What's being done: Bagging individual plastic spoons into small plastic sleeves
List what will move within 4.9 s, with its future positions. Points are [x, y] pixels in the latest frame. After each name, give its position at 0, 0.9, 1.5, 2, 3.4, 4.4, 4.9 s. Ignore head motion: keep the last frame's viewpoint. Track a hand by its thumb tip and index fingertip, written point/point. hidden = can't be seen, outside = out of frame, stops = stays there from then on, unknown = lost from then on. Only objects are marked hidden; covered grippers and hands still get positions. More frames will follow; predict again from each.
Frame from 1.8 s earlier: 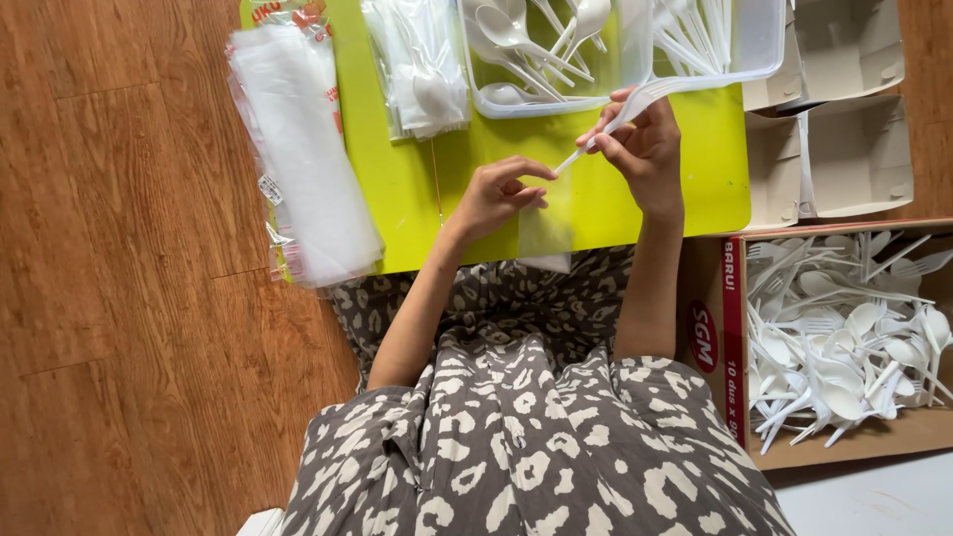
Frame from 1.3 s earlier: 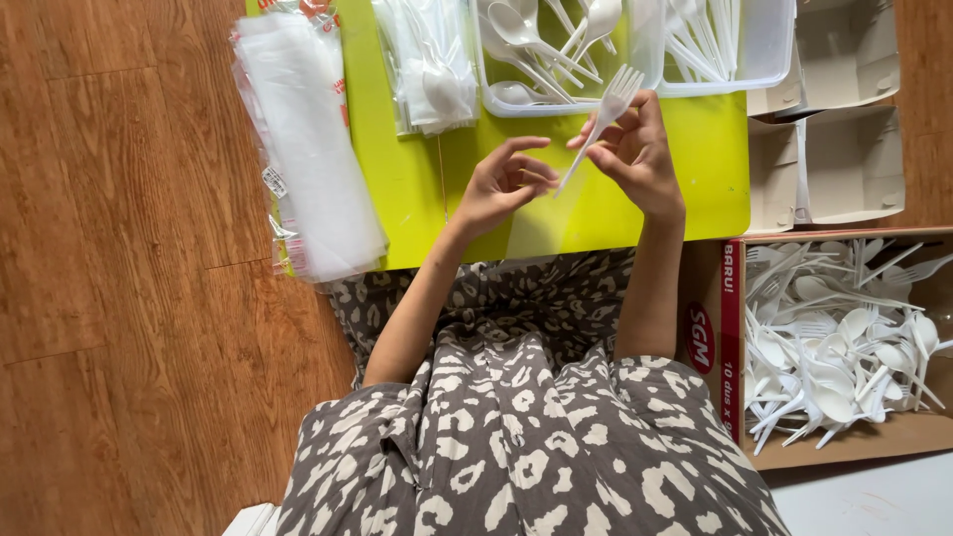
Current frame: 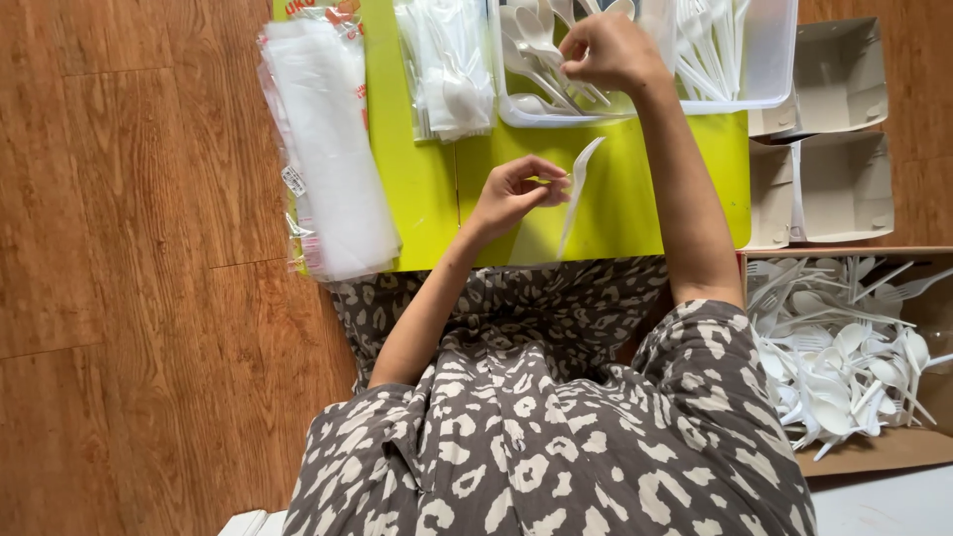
white plastic fork: [575, 194] [572, 204] [569, 224] [572, 224] [549, 230] [559, 211] [474, 176]
white plastic spoon: hidden [674, 147] [594, 159] [594, 182] [541, 209] [537, 236] [490, 200]
small clear plastic sleeve: [542, 226] [541, 235] [541, 240] [526, 250] [522, 242] [552, 197] [453, 161]
left hand: [557, 187]/[562, 178] [564, 201]/[563, 178] [567, 207]/[569, 179] [568, 218]/[576, 179] [562, 211]/[564, 175] [538, 241]/[530, 229] [504, 201]/[491, 183]
right hand: [574, 65]/[567, 60] [652, 153]/[653, 152] [575, 177]/[585, 167] [610, 161]/[629, 154] [566, 233]/[572, 195] [585, 174]/[609, 112] [530, 243]/[535, 189]

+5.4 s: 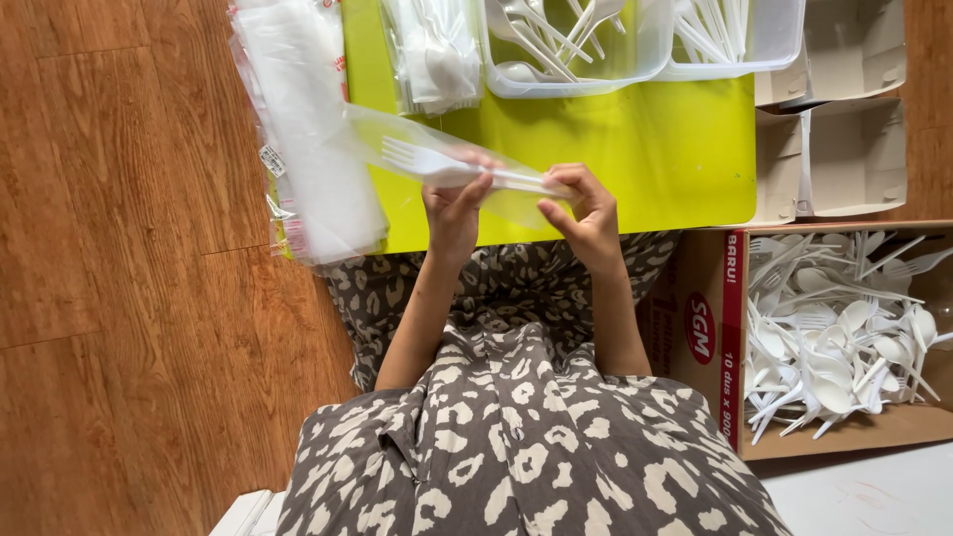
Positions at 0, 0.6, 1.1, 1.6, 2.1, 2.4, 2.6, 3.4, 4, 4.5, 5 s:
white plastic fork: [454, 168] [500, 151] [552, 191] [547, 210] [550, 196] [567, 179] [561, 188] [561, 172] [559, 178] [543, 199] [522, 209]
white plastic spoon: [479, 174] [506, 173] [535, 200] [526, 217] [528, 200] [544, 173] [539, 179] [534, 170] [535, 163] [527, 193] [508, 202]
small clear plastic sleeve: [450, 164] [487, 122] [555, 170] [537, 183] [550, 168] [579, 127] [573, 134] [552, 126] [552, 128] [530, 151] [523, 176]
left hand: [488, 176]/[474, 156] [518, 197]/[499, 164] [534, 220]/[536, 173] [534, 207]/[528, 182] [535, 195]/[527, 166] [545, 218]/[541, 188] [543, 218]/[535, 198] [553, 241]/[544, 208] [554, 240]/[564, 229] [537, 222]/[543, 210] [513, 189]/[516, 176]
right hand: [536, 203]/[546, 184] [533, 217]/[538, 212] [544, 190]/[551, 163] [540, 204]/[543, 160] [551, 172]/[561, 162] [565, 167]/[583, 137] [542, 208]/[553, 188] [541, 201]/[552, 175] [559, 208]/[576, 159] [545, 182]/[551, 145] [515, 195]/[530, 173]

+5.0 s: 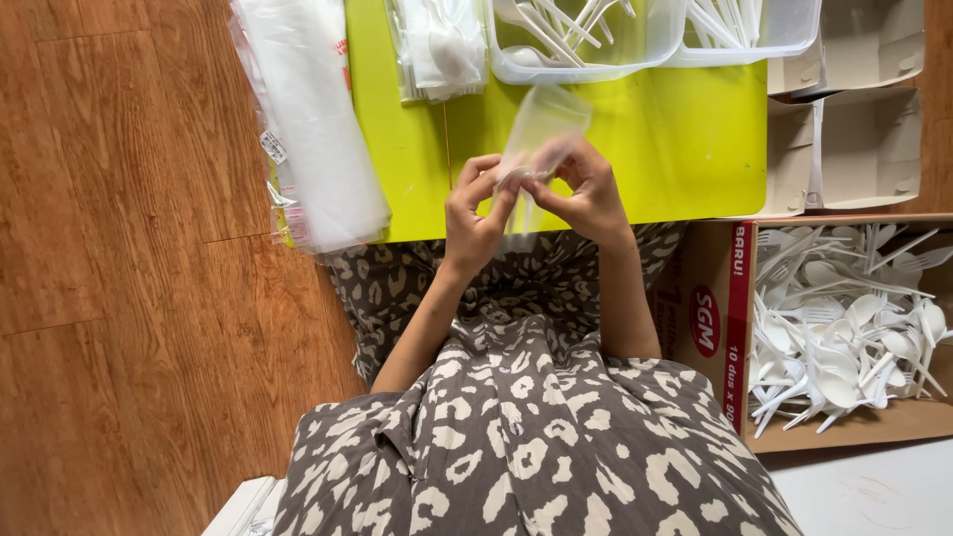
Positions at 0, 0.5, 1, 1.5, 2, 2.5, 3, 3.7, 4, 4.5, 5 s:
white plastic fork: [529, 201] [523, 209] [531, 200] [538, 214] [534, 213] [540, 219] [532, 232] [533, 229] [525, 229] [528, 220] [535, 198]
white plastic spoon: [514, 194] [513, 206] [518, 193] [517, 213] [515, 212] [517, 219] [507, 229] [511, 226] [505, 222] [510, 207] [509, 198]
small clear plastic sleeve: [530, 167] [525, 172] [516, 166] [518, 189] [513, 186] [524, 193] [513, 206] [514, 195] [504, 192] [503, 169] [505, 182]
left hand: [519, 180]/[522, 166] [517, 176]/[512, 178] [508, 168]/[500, 171] [511, 183]/[510, 178] [507, 181]/[512, 176] [522, 194]/[518, 177] [515, 203]/[513, 185] [520, 193]/[514, 172] [513, 182]/[508, 166] [502, 170]/[507, 162] [509, 171]/[503, 160]
right hand: [522, 186]/[537, 164] [508, 188]/[532, 157] [515, 170]/[533, 145] [526, 185]/[541, 173] [530, 180]/[537, 167] [536, 180]/[540, 178] [541, 169]/[529, 153] [528, 189]/[529, 178] [511, 201]/[519, 146] [517, 187]/[521, 150] [517, 190]/[533, 139]

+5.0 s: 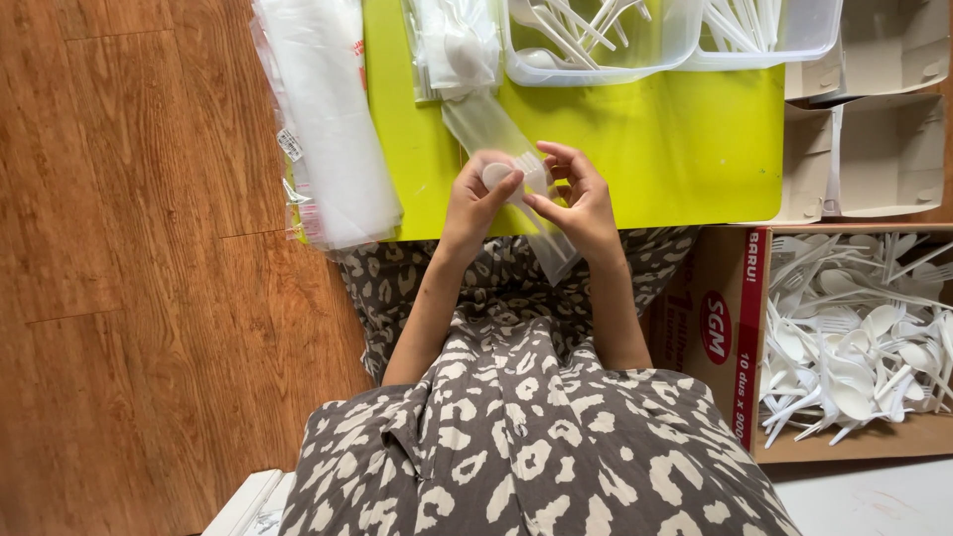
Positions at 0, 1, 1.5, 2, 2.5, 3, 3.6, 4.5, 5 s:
white plastic fork: [542, 201] [513, 179] [518, 157] [519, 161] [520, 152] [538, 161] [561, 173] [558, 210] [553, 205]
white plastic spoon: [517, 201] [493, 189] [499, 171] [503, 175] [504, 151] [519, 150] [533, 170] [540, 189] [533, 190]
small clear plastic sleeve: [512, 185] [482, 165] [480, 152] [484, 154] [476, 126] [512, 115] [545, 129] [561, 172] [551, 165]
left hand: [517, 174]/[511, 163] [464, 124]/[470, 116] [392, 112]/[416, 74] [404, 112]/[413, 88] [403, 137]/[401, 95] [545, 201]/[536, 163] [546, 221]/[544, 178] [540, 181]/[533, 173] [529, 178]/[520, 192]
right hand: [524, 193]/[542, 142] [529, 211]/[520, 189] [555, 212]/[567, 166] [574, 192]/[574, 167] [568, 193]/[572, 178] [545, 221]/[555, 184] [532, 212]/[544, 202] [541, 189]/[555, 172] [538, 178]/[559, 179]

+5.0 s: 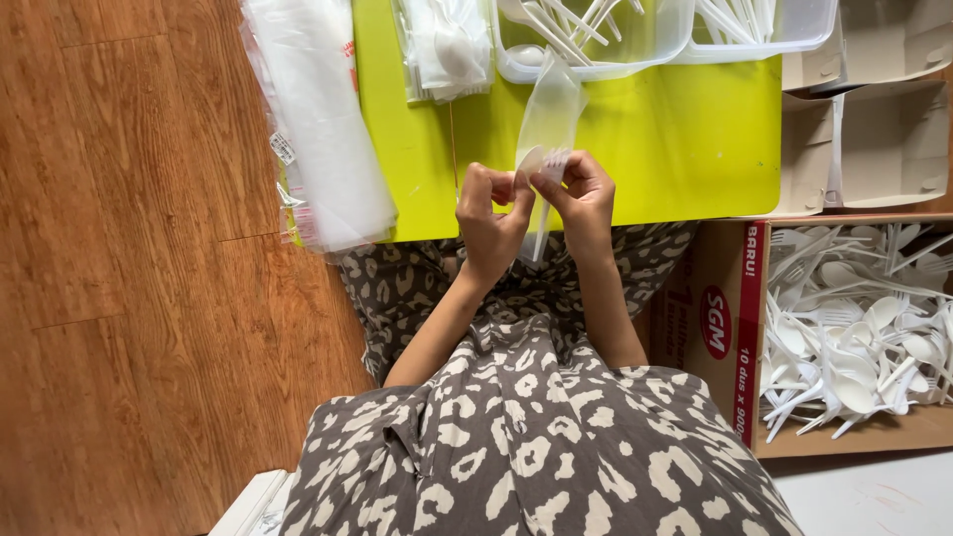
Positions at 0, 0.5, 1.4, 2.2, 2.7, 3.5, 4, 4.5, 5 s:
white plastic fork: [546, 201] [536, 207] [521, 197] [523, 197] [532, 195] [518, 193] [508, 187] [419, 64] hidden
white plastic spoon: [526, 186] [506, 193] [498, 190] [498, 195] [509, 190] [495, 182] [483, 183] [408, 66] [442, 44]
small clear plastic sleeve: [543, 161] [525, 169] [514, 175] [510, 201] [521, 199] [508, 193] [498, 182] [420, 64] [441, 30]
left hand: [521, 174]/[512, 188] [512, 172]/[511, 154] [502, 152]/[507, 134] [484, 156]/[502, 152] [506, 157]/[490, 121] [492, 167]/[486, 147] [479, 181]/[472, 154] [375, 68]/[365, 53] [405, 49]/[421, 67]
right hand: [531, 174]/[552, 174] [549, 164]/[552, 162] [524, 151]/[524, 142] [544, 149]/[538, 149] [534, 156]/[543, 138] [525, 165]/[536, 149] [488, 170]/[501, 148] [598, 118]/[579, 112] [524, 161]/[514, 168]

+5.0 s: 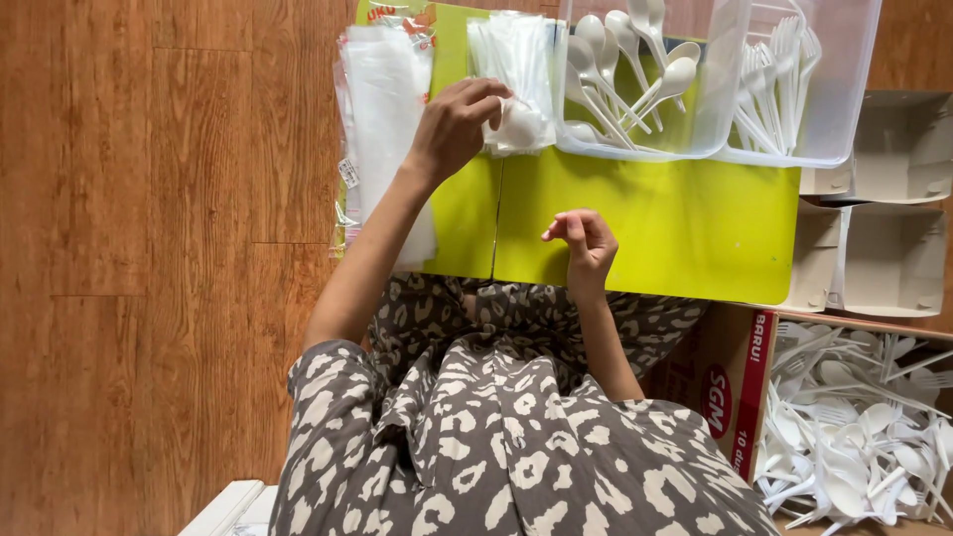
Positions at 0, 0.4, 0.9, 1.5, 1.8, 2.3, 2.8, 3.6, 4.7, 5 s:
left hand: [481, 103]/[493, 120] [550, 93]/[537, 45] [550, 102]/[553, 51] [550, 100]/[535, 50] [549, 99]/[534, 52] [550, 99]/[533, 49] [551, 100]/[532, 51] [551, 108]/[542, 59] [520, 97]/[493, 33] [392, 164]/[307, 132]
right hand: [570, 216]/[559, 221] [565, 216]/[554, 220] [543, 220]/[535, 224] [545, 221]/[537, 224] [545, 220]/[537, 224] [543, 220]/[536, 221] [533, 183]/[527, 175] [425, 76]/[453, 20] outside [357, 99]/[349, 49]

